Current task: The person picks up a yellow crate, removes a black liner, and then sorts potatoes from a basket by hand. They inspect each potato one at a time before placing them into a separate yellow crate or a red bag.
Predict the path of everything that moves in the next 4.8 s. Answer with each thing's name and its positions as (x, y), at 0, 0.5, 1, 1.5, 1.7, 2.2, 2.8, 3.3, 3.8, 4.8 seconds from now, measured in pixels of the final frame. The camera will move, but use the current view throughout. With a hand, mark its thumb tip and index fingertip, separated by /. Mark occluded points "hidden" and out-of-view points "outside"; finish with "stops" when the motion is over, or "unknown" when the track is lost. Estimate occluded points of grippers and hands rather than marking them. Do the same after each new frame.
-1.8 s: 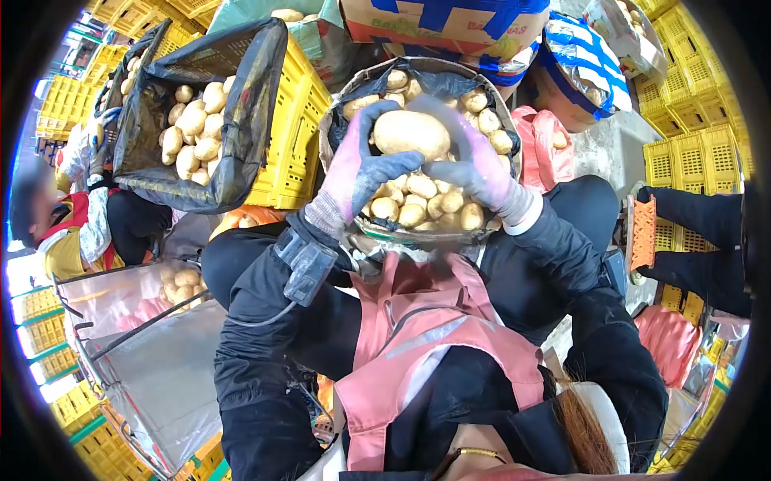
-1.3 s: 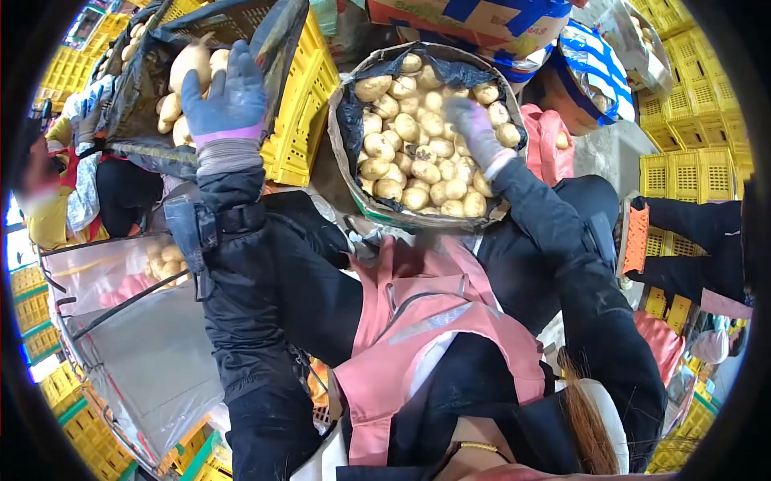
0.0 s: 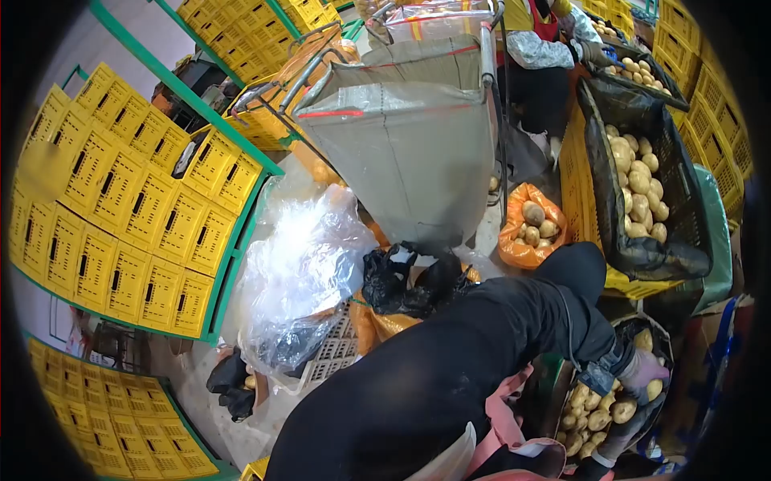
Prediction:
oval pale potato: (652, 385) (656, 409) (658, 429) (661, 424) (652, 419) (690, 270) hidden hidden hidden hidden
round pale potato: (623, 411) (612, 435) (626, 441) (646, 433) (651, 429) (655, 414) (648, 356) (669, 353) hidden hidden
left hand: (639, 408)/(658, 379) (665, 398)/(668, 389) (657, 419)/(659, 412) (658, 413)/(662, 410) (658, 402)/(661, 402) (684, 316)/(680, 320) (668, 358)/(672, 354) (652, 372)/(680, 329) (610, 137)/(611, 89) (635, 411)/(663, 387)
right hand: (632, 401)/(658, 386) (636, 422)/(645, 407) (640, 429)/(658, 419) (646, 447)/(653, 428) (653, 447)/(664, 424) (647, 428)/(660, 413) (600, 352)/(604, 350) (646, 416)/(647, 397) (612, 391)/(619, 386) (655, 400)/(659, 389)

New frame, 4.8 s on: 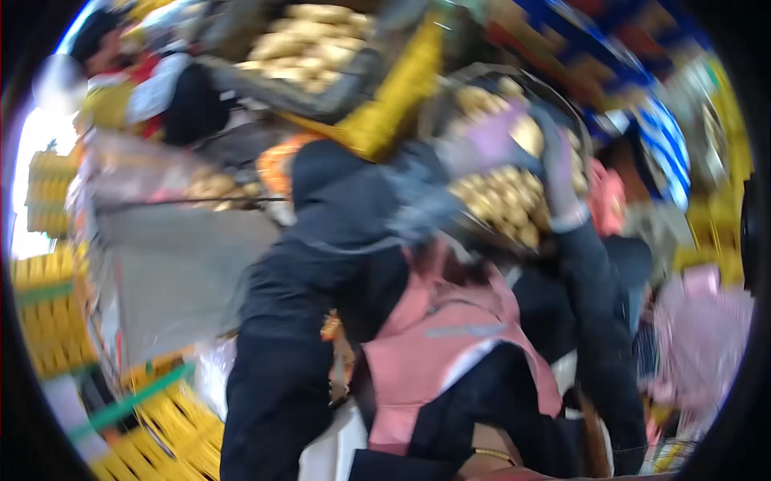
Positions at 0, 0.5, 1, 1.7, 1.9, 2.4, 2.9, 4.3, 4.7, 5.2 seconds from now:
long pale potato: (525, 135) (476, 60) (508, 190) (506, 168) (506, 161) (505, 145) (530, 138) hidden hidden hidden
oval pale potato: hidden hidden (545, 145) (551, 145) (553, 145) (564, 155) (544, 184) hidden hidden hidden
oval pale potato: hidden hidden hidden hidden hidden hidden hidden (479, 132) (480, 86) (491, 111)
left hand: (534, 161)/(529, 109) (477, 33)/(492, 37) (548, 150)/(541, 143) (551, 171)/(546, 125) (549, 169)/(546, 117) (521, 101)/(531, 104) (520, 90)/(520, 92) (486, 104)/(485, 67) (490, 105)/(487, 57) (499, 86)/(511, 90)
right hand: (543, 123)/(533, 110) (450, 159)/(465, 138) (570, 134)/(554, 122) (570, 142)/(560, 132) (579, 144)/(557, 132) (592, 160)/(574, 134) (541, 157)/(538, 127) (487, 115)/(478, 132) (467, 200)/(446, 178) (561, 126)/(528, 142)

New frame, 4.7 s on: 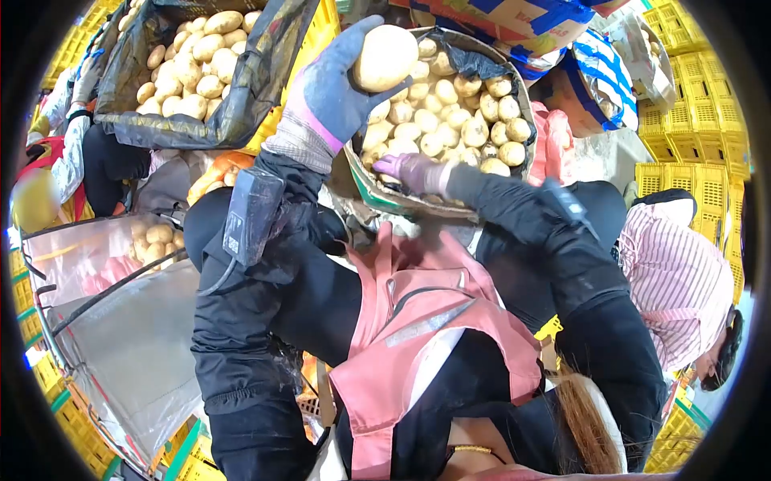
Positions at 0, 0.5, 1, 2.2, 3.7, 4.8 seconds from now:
oval pale potato: (385, 58) (406, 83) (463, 174) hidden hidden hidden
round pale potato: hidden (476, 103) (489, 124) hidden hidden hidden
left hand: (403, 78)/(387, 21) (409, 51)/(425, 52) (500, 147)/(486, 97) (187, 21)/(167, 24) unknown
right hand: (404, 177)/(375, 161) (493, 79)/(457, 106) (510, 100)/(500, 88) (430, 162)/(429, 137) (511, 124)/(502, 97) (466, 130)/(466, 95)

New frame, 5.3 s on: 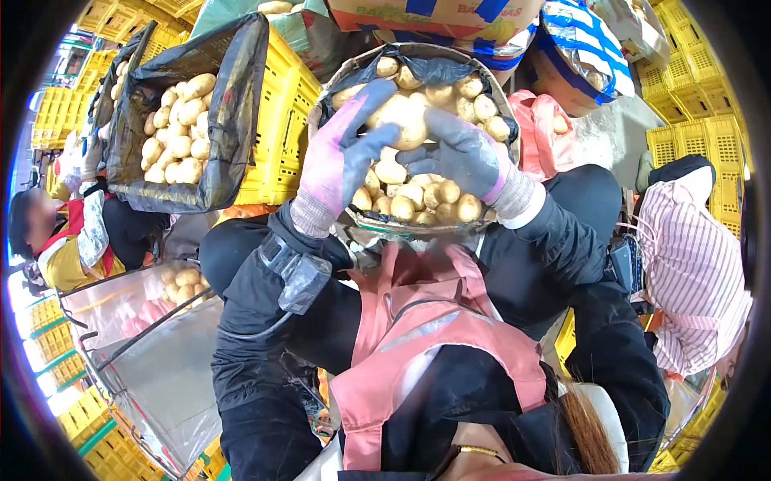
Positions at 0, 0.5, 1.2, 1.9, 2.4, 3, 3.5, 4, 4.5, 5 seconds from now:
plump pale potato: (401, 120) (356, 110) (342, 164) (324, 160) (309, 157) hidden hidden hidden hidden hidden
round pale potato: hidden hidden (386, 136) (410, 125) (309, 94) hidden hidden hidden hidden hidden
large oval potato: hidden hidden hidden hidden hidden hidden (357, 196) (395, 118) (392, 123) (332, 115)
left hand: (401, 135)/(385, 89) (330, 82)/(343, 74) (340, 100)/(338, 93) (419, 161)/(394, 92) (277, 101)/(308, 97) (217, 100)/(238, 82) (252, 87)/(282, 66) (401, 144)/(394, 118) (342, 96)/(341, 83) (337, 127)/(332, 88)
right hand: (435, 112)/(403, 119) (403, 104)/(387, 109) (379, 162)/(378, 120) (439, 107)/(413, 100) (413, 103)/(401, 88) (358, 203)/(352, 192) (351, 201)/(348, 188) (428, 142)/(403, 83) (428, 151)/(400, 87) (418, 156)/(406, 145)

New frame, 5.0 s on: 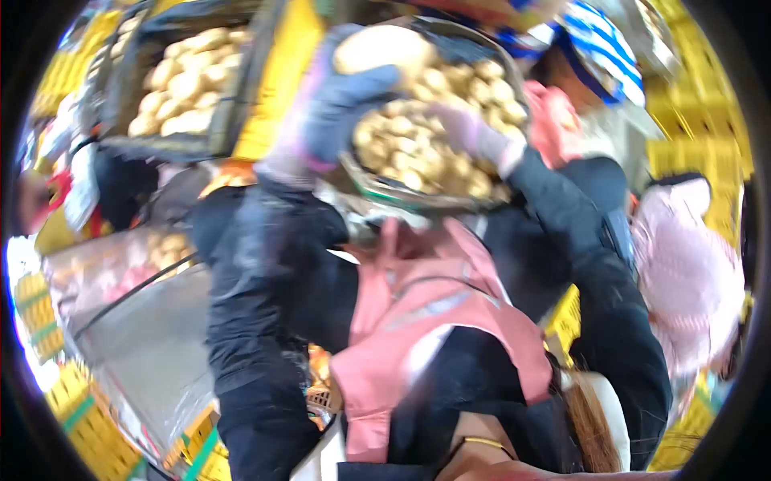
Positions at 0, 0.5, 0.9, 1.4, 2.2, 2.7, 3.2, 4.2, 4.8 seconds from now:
large oval potato: (383, 53) (357, 71) (410, 147) (414, 101) (441, 84) (423, 79) (393, 73) hidden hidden
round pale potato: hidden hidden (416, 69) (480, 71) (477, 142) (467, 127) (442, 74) hidden hidden
left hand: (394, 62)/(383, 31) (332, 26)/(363, 31) (417, 91)/(422, 76) (404, 49)/(425, 55) (443, 102)/(426, 49) (436, 119)/(413, 47) (396, 87)/(389, 55) (299, 22)/(321, 9) (350, 21)/(387, 28)
right hand: (437, 126)/(425, 113) (423, 91)/(415, 89) (454, 95)/(435, 43) (506, 65)/(472, 49) (464, 101)/(446, 62) (466, 86)/(428, 58) (458, 63)/(434, 47) (416, 180)/(409, 163) (373, 131)/(373, 132)

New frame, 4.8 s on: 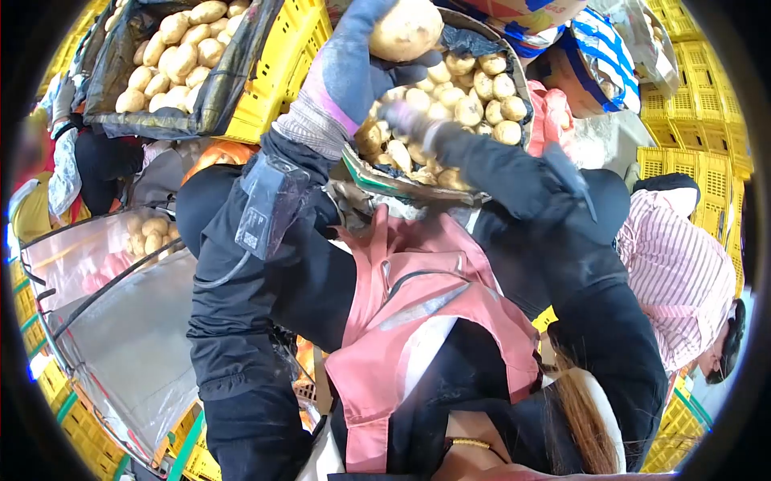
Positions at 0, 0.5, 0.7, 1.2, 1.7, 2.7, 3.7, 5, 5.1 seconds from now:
large pale potato: (405, 29) (361, 21) (364, 48) (441, 142) (440, 114) (440, 74) outside hidden hidden
large pale potato: hidden (375, 138) (408, 92) (472, 81) (494, 80) (484, 123) (176, 8) hidden hidden
red plastic bag of potatoes: (551, 123) (551, 123) (551, 123) (551, 123) (551, 123) (551, 123) (551, 123) (599, 142) (590, 157)
left hand: outside/(420, 10) outside (371, 31)/(371, 14) (477, 108)/(450, 58) (464, 83)/(448, 42) (450, 113)/(435, 45) (155, 1)/outside (560, 119)/(557, 106) (553, 139)/(547, 124)
right hand: (373, 116)/(373, 118) (363, 132)/(379, 124) (419, 89)/(406, 77) (504, 110)/(488, 58) (522, 105)/(496, 53) (487, 89)/(466, 53) (570, 108)/(566, 101) (621, 175)/(618, 169) (607, 196)/(609, 184)

